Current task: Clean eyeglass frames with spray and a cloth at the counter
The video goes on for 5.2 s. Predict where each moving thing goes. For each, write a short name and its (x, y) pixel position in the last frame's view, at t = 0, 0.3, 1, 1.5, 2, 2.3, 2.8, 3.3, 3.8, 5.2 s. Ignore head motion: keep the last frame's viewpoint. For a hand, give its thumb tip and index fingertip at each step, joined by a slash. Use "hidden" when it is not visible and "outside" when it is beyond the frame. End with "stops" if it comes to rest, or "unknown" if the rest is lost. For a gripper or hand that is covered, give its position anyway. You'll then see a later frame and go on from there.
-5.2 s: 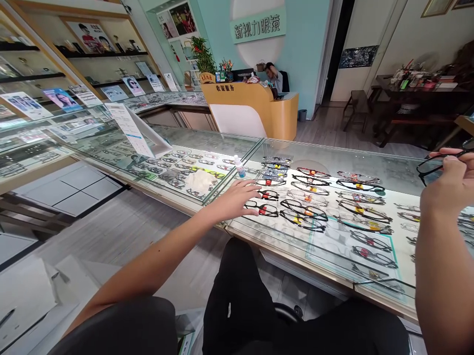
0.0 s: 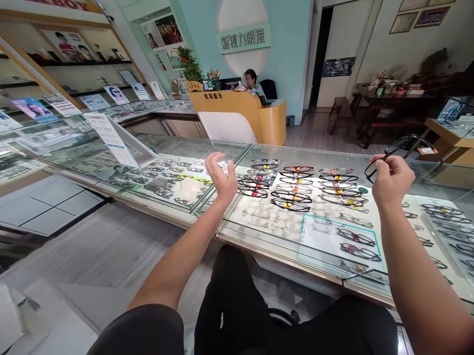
black-rimmed eyeglasses: hidden (380, 157) (315, 166) (305, 173) (307, 172) (317, 166) (318, 165) (319, 164) (322, 163) (326, 164)
small spray bottle: (225, 168) (223, 169) (280, 162) (289, 171) (290, 169) (294, 174) (299, 179) (293, 171) (287, 161) (229, 164)
left hand: (230, 162)/(226, 157) (231, 172)/(226, 172) (276, 141)/(282, 171) (296, 158)/(291, 180) (295, 154)/(292, 180) (302, 163)/(292, 187) (309, 174)/(291, 192) (294, 155)/(297, 184) (302, 163)/(290, 175) (221, 167)/(215, 161)

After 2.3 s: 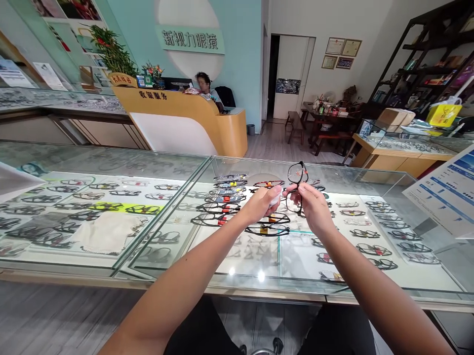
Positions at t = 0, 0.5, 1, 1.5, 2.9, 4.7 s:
black-rimmed eyeglasses: (297, 186) (299, 186) (301, 185) (303, 184) (306, 183) (312, 181)
small spray bottle: (275, 198) (281, 204) (275, 197) (267, 185) (183, 188) (183, 188)
cream cleaning cloth: (106, 233) (106, 233) (106, 233) (106, 233) (106, 233) (236, 186)
left hand: (282, 184)/(271, 212) (291, 197)/(272, 220) (275, 178)/(278, 209) (284, 187)/(270, 199) (171, 192)/(160, 186) (247, 171)/(238, 173)
right hand: (298, 187)/(288, 194) (299, 186)/(290, 194) (303, 183)/(294, 189) (305, 181)/(295, 186) (305, 182)/(297, 185) (313, 180)/(302, 183)

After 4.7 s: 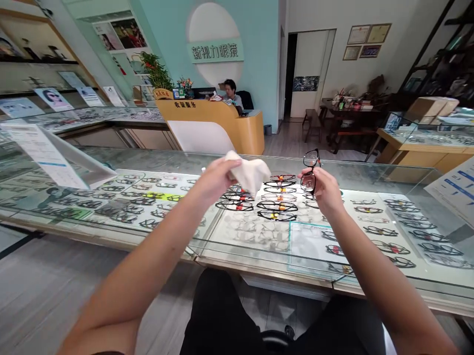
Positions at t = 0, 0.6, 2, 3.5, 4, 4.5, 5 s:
black-rimmed eyeglasses: (312, 171) (312, 168) (304, 172) (301, 172) (298, 174) stops
cream cleaning cloth: (248, 174) (292, 184) (296, 190) (296, 189) (296, 189) (297, 191) (290, 196)
left hand: (256, 161)/(250, 163) (299, 182)/(296, 177) (302, 186)/(296, 182) (301, 183)/(304, 179) (297, 179)/(298, 183) (303, 194)/(304, 180) (294, 177)/(298, 181)
right hand: (312, 169)/(304, 173) (312, 167)/(304, 171) (303, 174)/(296, 178) (300, 174)/(293, 179) (298, 176)/(289, 180) (301, 175)/(293, 179) (297, 178)/(291, 183)

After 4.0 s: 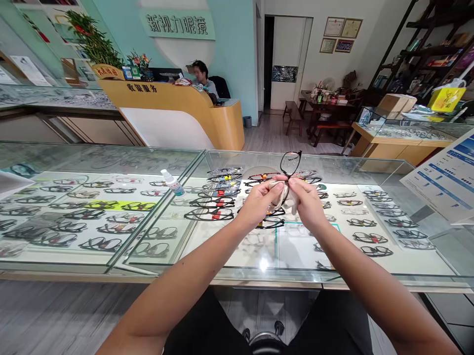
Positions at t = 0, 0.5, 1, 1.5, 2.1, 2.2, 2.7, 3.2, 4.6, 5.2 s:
black-rimmed eyeglasses: (287, 177) (289, 177) (288, 179) (289, 177) (291, 175) (285, 180) (277, 188) (278, 190) (277, 190) (272, 191)
cream cleaning cloth: (285, 195) (287, 197) (279, 204) (286, 202) (271, 181) (270, 181) (272, 181) (273, 180) (272, 179) (270, 182)
left hand: (287, 184)/(287, 186) (296, 202)/(294, 183) (284, 181)/(286, 184) (292, 195)/(292, 183) (264, 166)/(267, 184) (264, 166)/(269, 184) (269, 170)/(272, 184) (275, 186)/(275, 183) (282, 193)/(276, 183) (273, 176)/(265, 186)
right hand: (288, 179)/(277, 184) (291, 178)/(281, 183) (286, 182)/(278, 188) (289, 178)/(278, 180) (295, 175)/(282, 181) (290, 179)/(277, 186) (279, 189)/(269, 200) (281, 187)/(273, 199) (280, 191)/(270, 201) (272, 198)/(262, 208)

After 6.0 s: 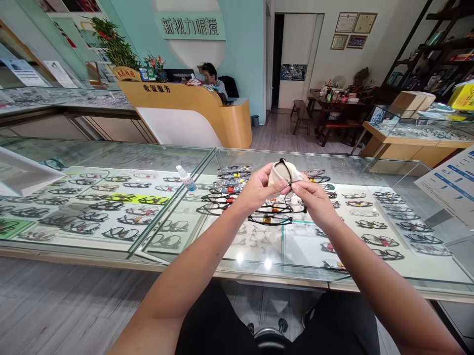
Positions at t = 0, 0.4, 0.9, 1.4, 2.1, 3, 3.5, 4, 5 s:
cream cleaning cloth: (284, 175) (283, 177) (283, 176) (288, 185) (289, 187) (285, 186) (280, 180) stops
left hand: (292, 186)/(287, 175) (293, 183)/(285, 178) (282, 168)/(279, 173) (284, 170)/(277, 181) (288, 173)/(281, 183) (288, 172)/(281, 183) (284, 169)/(279, 178) (284, 170)/(282, 176) (295, 179)/(288, 177)
right hand: (291, 185)/(280, 193) (287, 189)/(276, 198) (285, 188)/(276, 194) (300, 187)/(314, 180) (300, 184)/(316, 180) (299, 184)/(304, 193) (283, 195)/(286, 195) (282, 195)/(284, 196) (288, 189)/(290, 193)

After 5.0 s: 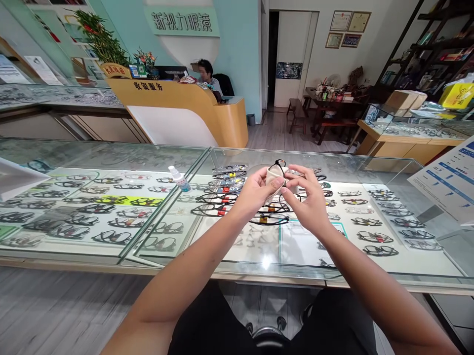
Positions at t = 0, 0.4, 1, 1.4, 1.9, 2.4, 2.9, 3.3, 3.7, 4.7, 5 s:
black-rimmed eyeglasses: (282, 184) (281, 184) (279, 187) (297, 172) (286, 173) (293, 173) (317, 160) (321, 159) (314, 163) (294, 184) (285, 164)
cream cleaning cloth: (276, 178) (274, 177) (270, 184) (279, 183) (280, 190) (284, 188) (284, 177) (299, 229) (304, 257) (297, 254) (297, 254)
left hand: (289, 179)/(283, 176) (289, 179)/(282, 177) (275, 166)/(275, 180) (281, 171)/(286, 181) (295, 182)/(283, 195) (301, 192)/(289, 191) (282, 171)/(273, 182) (318, 225)/(309, 229) (316, 251)/(322, 245) (293, 190)/(276, 163) (278, 175)/(253, 155)
right hand: (283, 189)/(285, 193) (281, 187)/(282, 195) (279, 189)/(278, 197) (298, 173)/(297, 176) (288, 180)/(286, 181) (295, 176)/(293, 178) (320, 160)/(315, 165) (325, 157)/(320, 163) (318, 162)/(318, 169) (307, 179)/(302, 181) (302, 179)/(314, 160)

